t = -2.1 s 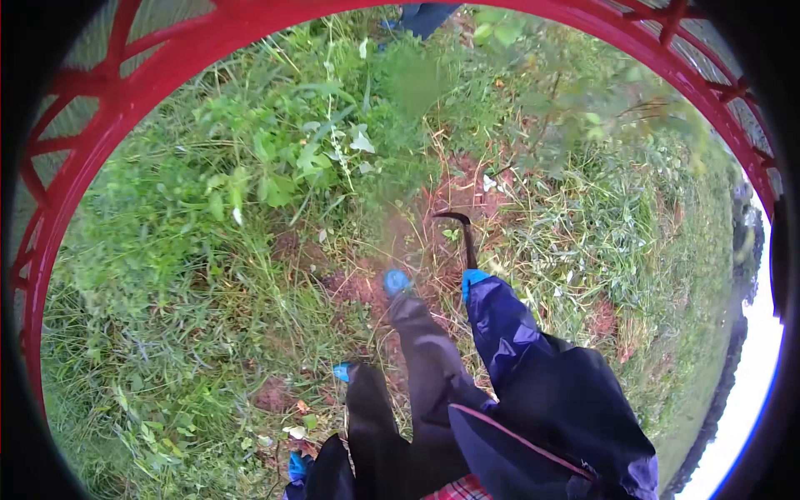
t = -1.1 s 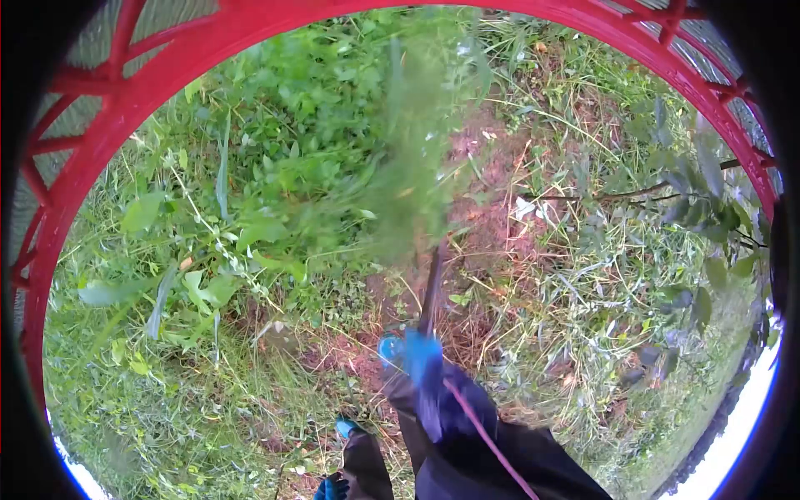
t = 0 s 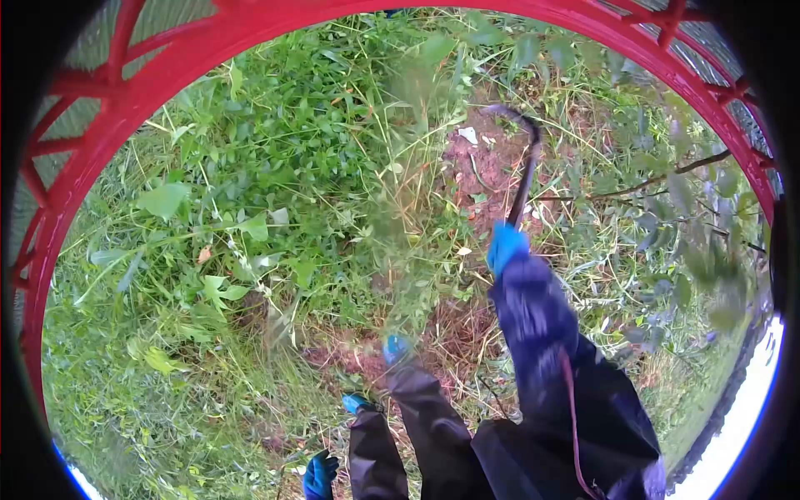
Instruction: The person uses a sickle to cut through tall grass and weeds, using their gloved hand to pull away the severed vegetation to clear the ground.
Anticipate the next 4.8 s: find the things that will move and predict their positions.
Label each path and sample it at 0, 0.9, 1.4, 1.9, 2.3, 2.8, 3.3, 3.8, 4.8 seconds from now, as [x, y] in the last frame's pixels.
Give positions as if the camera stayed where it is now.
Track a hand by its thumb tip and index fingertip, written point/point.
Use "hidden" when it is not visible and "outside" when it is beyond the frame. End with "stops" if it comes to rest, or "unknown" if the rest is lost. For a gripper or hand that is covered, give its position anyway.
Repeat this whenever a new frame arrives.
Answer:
long-handled sickle: [530, 165] [474, 116] [370, 161] [422, 254] [524, 350] [504, 347] [436, 109] [557, 306] [359, 331]
left hand: [315, 459]/[325, 453] [324, 459]/[335, 453] [321, 469]/[333, 463] [301, 494]/[313, 484] [289, 496]/[299, 487] [291, 496]/[301, 488] [293, 483]/[304, 474] [311, 473]/[321, 465] [332, 471]/[341, 463]
right hand: [501, 223]/[495, 235] [459, 189]/[467, 196] [398, 289]/[403, 290] [439, 332]/[447, 331] [537, 420]/[542, 421] [510, 402]/[521, 405] [460, 223]/[478, 226] [561, 358]/[568, 358] [391, 406]/[400, 406]

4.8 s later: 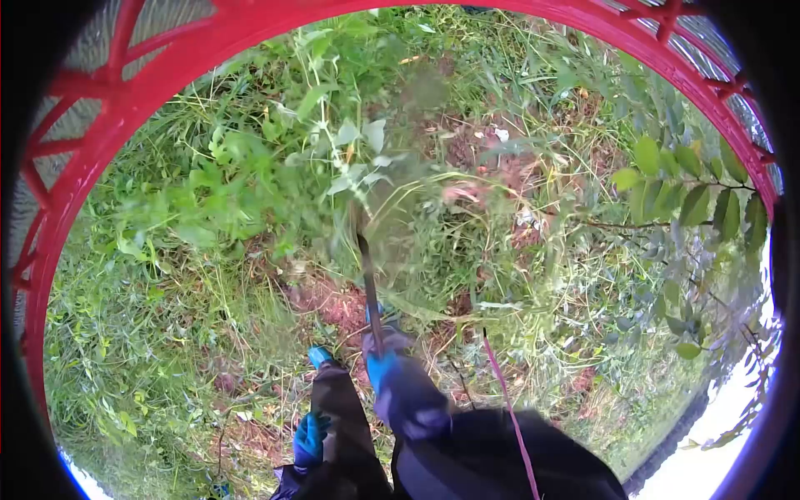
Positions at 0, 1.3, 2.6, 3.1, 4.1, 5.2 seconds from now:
long-handled sickle: [369, 278] [454, 235] [353, 207] [390, 160] [244, 274] [282, 291]
left hand: [310, 416]/[318, 409] [283, 436]/[291, 429] [309, 404]/[316, 400] [288, 415]/[297, 409] [276, 444]/[286, 439] [253, 457]/[263, 451]
right hand: [382, 358]/[390, 360] [413, 265]/[417, 272] [331, 257]/[334, 259] [358, 210]/[359, 214] [289, 361]/[291, 365] [330, 384]/[339, 388]

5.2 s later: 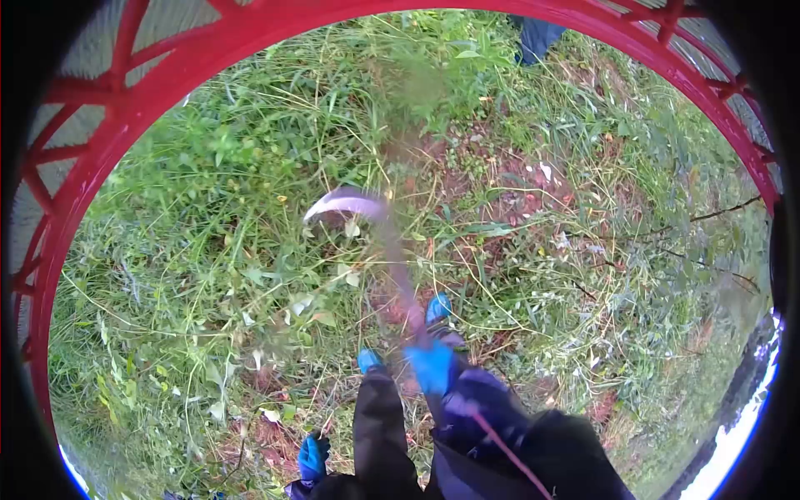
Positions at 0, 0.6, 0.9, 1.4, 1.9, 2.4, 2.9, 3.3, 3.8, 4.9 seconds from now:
long-handled sickle: [394, 256] [522, 276] [490, 171] [420, 258] [546, 309] [524, 256] [563, 314] [491, 225] [410, 164] [339, 219]
left hand: [309, 439]/[318, 434] [367, 391]/[371, 389] [394, 378]/[397, 375] [391, 383]/[393, 381] [368, 389]/[372, 385] [389, 378]/[391, 374] [386, 362]/[388, 359] [344, 376]/[349, 371] [272, 353]/[279, 352] [265, 355]/[275, 356]
right hand: [426, 346]/[433, 351] [539, 329]/[542, 326] [495, 226]/[497, 226] [438, 306]/[448, 308] [574, 343]/[579, 340] [548, 291]/[554, 289] [577, 363]/[583, 364] [503, 286]/[508, 292] [385, 194]/[386, 202] [331, 267]/[342, 261]

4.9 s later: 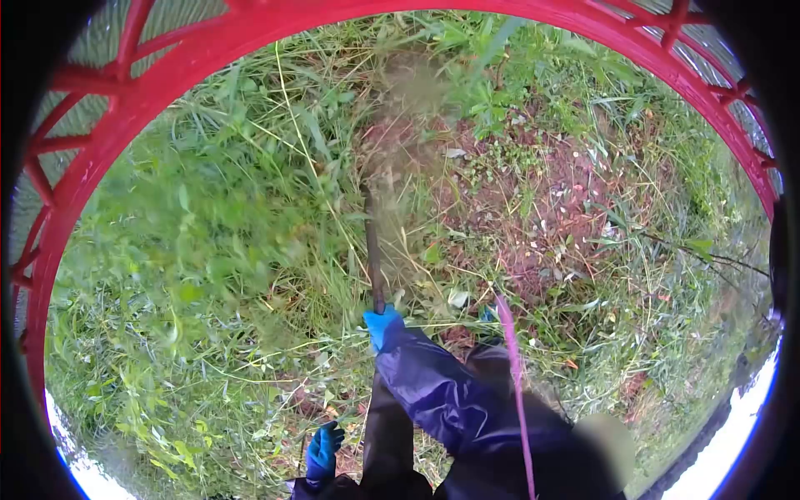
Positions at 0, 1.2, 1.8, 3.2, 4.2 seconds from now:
long-handled sickle: [372, 244] [415, 224] [385, 128] [401, 144] [354, 335]
left hand: [320, 430]/[329, 424] [324, 432]/[333, 425] [318, 430]/[327, 425] [251, 325]/[231, 299] [300, 421]/[283, 407]
right hand: [372, 304]/[383, 294] [416, 276]/[425, 278] [378, 195]/[387, 197] [397, 218]/[404, 224] [392, 380]/[401, 376]

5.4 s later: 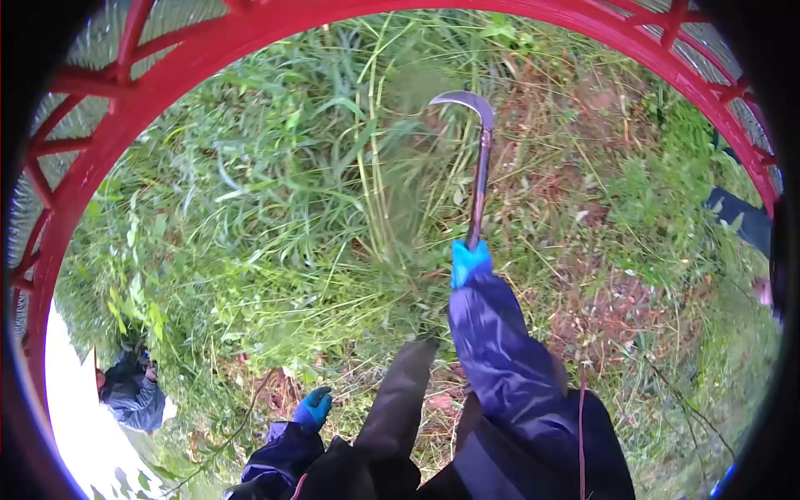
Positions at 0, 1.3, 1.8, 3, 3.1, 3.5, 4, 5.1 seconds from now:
long-handled sickle: [482, 162] [376, 232] [322, 400] [292, 322] [296, 374] [235, 202] [292, 349] [226, 210]
left hand: [329, 398]/[329, 390] [310, 440]/[313, 435] [324, 468]/[326, 461] [237, 418]/[238, 409] [238, 420]/[239, 411] [241, 423]/[244, 413] [229, 414]/[234, 406] [245, 412]/[251, 404]
right hand: [452, 252]/[457, 259] [388, 317]/[397, 319] [352, 434]/[359, 431] [307, 358]/[315, 363] [311, 391]/[319, 395] [264, 280]/[272, 282] [304, 406]/[314, 407] [246, 265]/[253, 267]

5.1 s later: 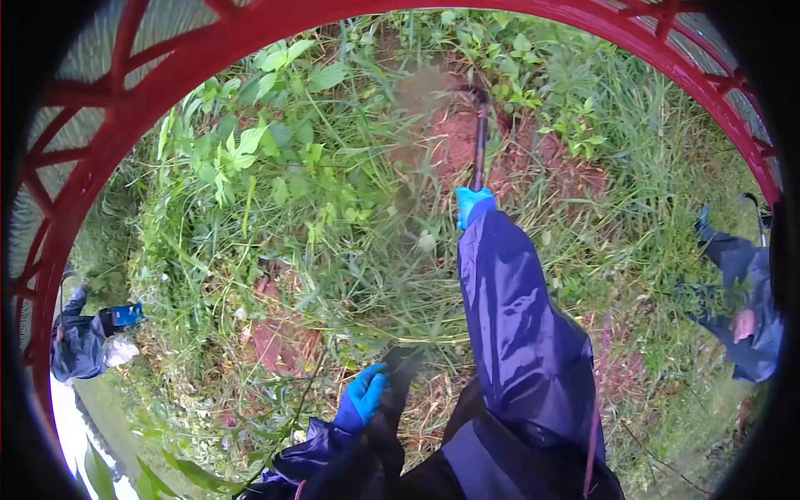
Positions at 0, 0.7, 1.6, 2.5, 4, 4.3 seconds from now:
long-handled sickle: [481, 135] [450, 177] [558, 297] [530, 176] [525, 74] [468, 151]
left hand: [382, 380]/[384, 368] [345, 290]/[344, 274] [305, 307]/[303, 294] [293, 297]/[294, 289] [331, 295]/[331, 288] [350, 283]/[353, 278]
right hand: [460, 201]/[464, 208] [455, 258]/[464, 262] [562, 366]/[568, 362] [519, 260]/[525, 266] [498, 102]/[498, 109] [455, 220]/[459, 226]

